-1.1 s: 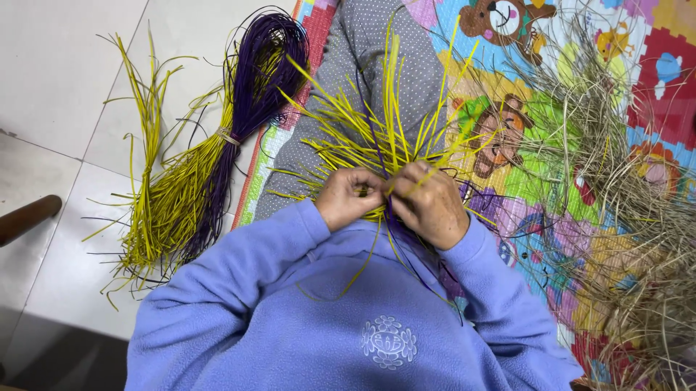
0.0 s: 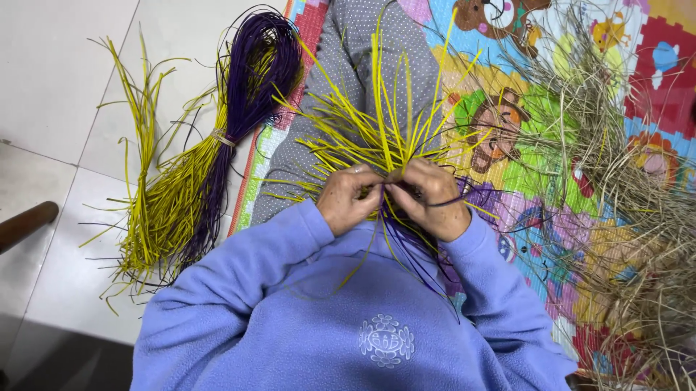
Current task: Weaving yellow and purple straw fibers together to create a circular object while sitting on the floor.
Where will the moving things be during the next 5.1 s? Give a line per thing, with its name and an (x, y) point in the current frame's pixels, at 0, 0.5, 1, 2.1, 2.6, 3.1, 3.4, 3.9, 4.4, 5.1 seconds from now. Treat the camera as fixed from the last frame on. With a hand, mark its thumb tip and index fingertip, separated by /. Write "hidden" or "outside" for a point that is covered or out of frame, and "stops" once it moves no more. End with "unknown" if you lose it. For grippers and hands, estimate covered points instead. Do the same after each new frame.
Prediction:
yellow and purple woven straw piece: (389, 185) (394, 186) (397, 184) (406, 175) (380, 172) (393, 170) (411, 174) stops
purple straw strand: hidden hidden hidden hidden hidden (496, 258) (555, 282) (615, 320) (637, 331) (624, 334)
left hand: (380, 189)/(384, 188) (386, 200)/(381, 197) (387, 183)/(379, 192) (398, 186)/(393, 189) (390, 162)/(365, 192) (381, 152)/(355, 184) (357, 176)/(355, 166) (507, 225)/(512, 216) (513, 274)/(514, 276) (516, 291)/(519, 292)
right hand: (390, 186)/(391, 183) (393, 185)/(388, 183) (398, 217)/(412, 213) (406, 199)/(399, 204) (448, 247)/(447, 240) (530, 293)/(538, 272) (597, 306)/(600, 288) (672, 341)/(678, 333) (688, 333)/(695, 333) outside

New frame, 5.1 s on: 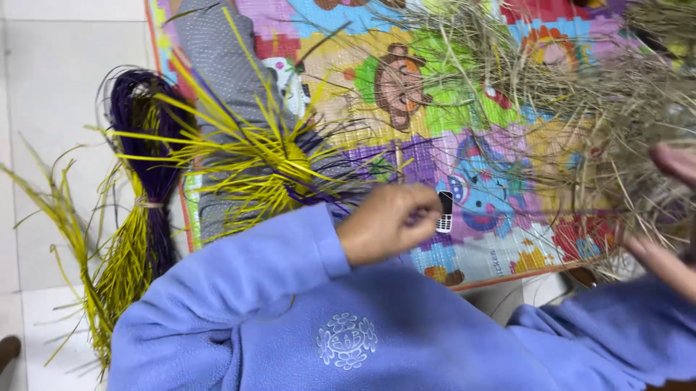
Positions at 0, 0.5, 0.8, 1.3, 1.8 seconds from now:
purple straw strand: (522, 214) (420, 216) (423, 212) (430, 205) (388, 194)
left hand: (427, 221)/(430, 221) (403, 208)/(401, 207) (268, 126)/(320, 132) (311, 159)/(335, 156) (357, 195)/(367, 167)
right hand: (627, 213)/(666, 147) (430, 223)/(427, 219) (432, 220)/(426, 214) (441, 217)/(436, 213) (393, 192)/(394, 197)

